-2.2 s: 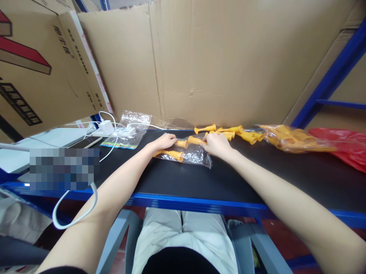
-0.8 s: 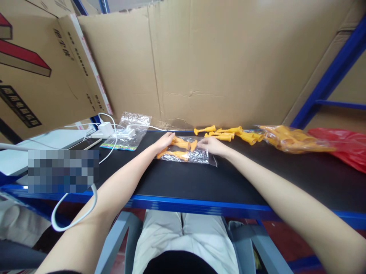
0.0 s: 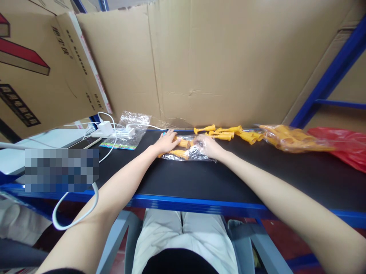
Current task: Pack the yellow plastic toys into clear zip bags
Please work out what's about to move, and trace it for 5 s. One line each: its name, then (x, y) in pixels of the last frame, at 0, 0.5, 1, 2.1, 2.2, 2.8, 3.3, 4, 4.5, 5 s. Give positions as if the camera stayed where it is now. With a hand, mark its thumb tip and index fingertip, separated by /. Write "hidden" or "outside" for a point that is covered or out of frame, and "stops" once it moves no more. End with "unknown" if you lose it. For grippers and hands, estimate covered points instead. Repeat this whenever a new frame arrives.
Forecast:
clear zip bag with colorful edge: (186, 150) (186, 149) (184, 148) (179, 142) (179, 142) (178, 142) (179, 142) (181, 143) (183, 143) (185, 145)
yellow plastic toy horns: (185, 143) (186, 141) (186, 140) (179, 138) (179, 138) (179, 138) (179, 138) (179, 138) hidden hidden
yellow plastic toy horns: (220, 136) (220, 136) (220, 136) (217, 136) (217, 136) (214, 139) (218, 126) (200, 143) (196, 141) (188, 141)
left hand: (181, 139)/(178, 135) (181, 139)/(179, 142) (184, 141)/(182, 144) (174, 140)/(171, 140) (174, 140)/(171, 140) (174, 139)/(173, 139) (174, 139)/(173, 139) (176, 140)/(174, 139) (175, 135)/(174, 138) (175, 131)/(175, 135)
right hand: (197, 146)/(193, 145) (191, 151)/(185, 149) (188, 152)/(185, 148) (222, 137)/(220, 135) (220, 139)/(220, 138) (216, 144)/(212, 142) (214, 126)/(216, 120) (200, 135)/(202, 139) (202, 134)/(202, 137) (199, 143)/(198, 144)

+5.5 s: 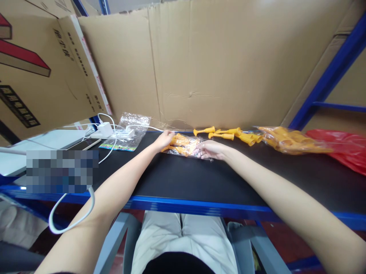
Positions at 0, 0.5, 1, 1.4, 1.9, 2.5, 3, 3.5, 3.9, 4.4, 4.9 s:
yellow plastic toy horns: (246, 139) (246, 139) (246, 139) (246, 139) (238, 144) (227, 151) (230, 151) (221, 150) (215, 149) (208, 142) (197, 142)
left hand: (174, 133)/(173, 136) (180, 140)/(181, 140) (174, 139)/(175, 137) (173, 138)/(174, 137) (173, 139)/(174, 137) (173, 139)/(175, 137) (173, 139)/(174, 137) (173, 139)/(175, 138) (173, 139)/(174, 138) (174, 138)/(175, 139) (172, 133)/(172, 133)
right hand: (196, 149)/(196, 148) (195, 148)/(194, 147) (215, 134)/(214, 131) (239, 138)/(242, 134) unknown

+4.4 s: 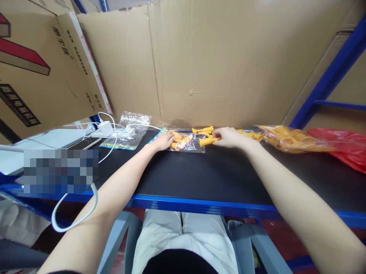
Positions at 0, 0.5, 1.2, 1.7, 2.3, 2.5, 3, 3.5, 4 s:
clear zip bag with colorful edge: (181, 142) (182, 142) (188, 144) (190, 145) (190, 145) (190, 144) (189, 145) (190, 144) (188, 149)
yellow plastic toy horns: (209, 141) (198, 140) (194, 146) (196, 148) (194, 148) (192, 146) (190, 148) hidden hidden
left hand: (174, 137)/(176, 138) (173, 131)/(173, 132) (182, 137)/(182, 134) (184, 137)/(183, 135) (182, 132)/(184, 134) (184, 138)/(184, 136) (184, 140)/(184, 139) (182, 139)/(180, 141) (177, 136)/(177, 136)
right hand: (216, 142)/(216, 142) (200, 143)/(200, 143) (199, 145)/(197, 143) (202, 144)/(199, 141) (201, 144)/(204, 143) (201, 141)/(200, 139) (199, 147)/(195, 141) (205, 134)/(202, 139) (212, 135)/(213, 138)

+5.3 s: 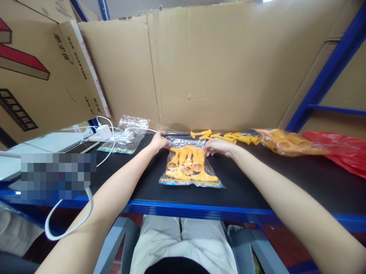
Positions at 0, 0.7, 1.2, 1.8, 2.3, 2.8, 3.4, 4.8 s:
clear zip bag with colorful edge: (189, 162) (189, 166) (189, 165) (185, 162) (181, 161) (182, 164) (185, 170) (191, 159)
left hand: (170, 142)/(167, 134) (174, 147)/(175, 142) (173, 144)/(176, 142) (167, 145)/(170, 149) (170, 143)/(171, 147) (172, 140)/(174, 143) (179, 141)/(180, 145) (166, 139)/(170, 143)
right hand: (204, 150)/(205, 151) (203, 147)/(204, 147) (205, 146)/(203, 144) (208, 150)/(205, 152) (197, 144)/(205, 155) (199, 148)/(204, 150) (197, 147)/(195, 150) (200, 142)/(196, 141)

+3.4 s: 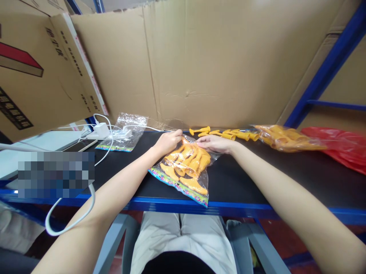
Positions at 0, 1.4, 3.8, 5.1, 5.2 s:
clear zip bag with colorful edge: (184, 167) (190, 156) (281, 131) (287, 131) (287, 131)
clear zip bag with colorful edge: (124, 132) (124, 132) (124, 132) (134, 133) (135, 133)
left hand: (178, 138)/(179, 142) (165, 137)/(169, 141) (167, 141)/(171, 145) unknown
right hand: (196, 144)/(194, 147) (198, 139)/(195, 138) (304, 120)/(328, 113) (216, 142)/(210, 134) (216, 142)/(210, 134)

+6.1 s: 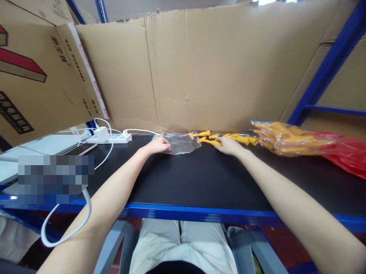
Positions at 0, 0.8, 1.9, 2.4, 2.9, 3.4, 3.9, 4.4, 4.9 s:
clear zip bag with colorful edge: (177, 143) (172, 144) (168, 144) (170, 145) (175, 149) (180, 146) (196, 147) stops
yellow plastic toy horn: (210, 142) (203, 140) (195, 148) (194, 147) (185, 153) (187, 148) (184, 146) (182, 149) (181, 149)
left hand: (168, 147)/(170, 151) (178, 150)/(176, 144) (182, 150)/(188, 149) (185, 148)/(186, 151) (174, 142)/(178, 136) (163, 144)/(159, 139) (172, 146)/(172, 141) stops
right hand: (215, 145)/(213, 141) (209, 143)/(209, 141) (202, 151)/(201, 147) (198, 149)/(197, 146) (193, 157)/(191, 154) (194, 151)/(195, 153) (199, 149)/(196, 147) (195, 153)/(192, 150) (196, 153)/(193, 150)

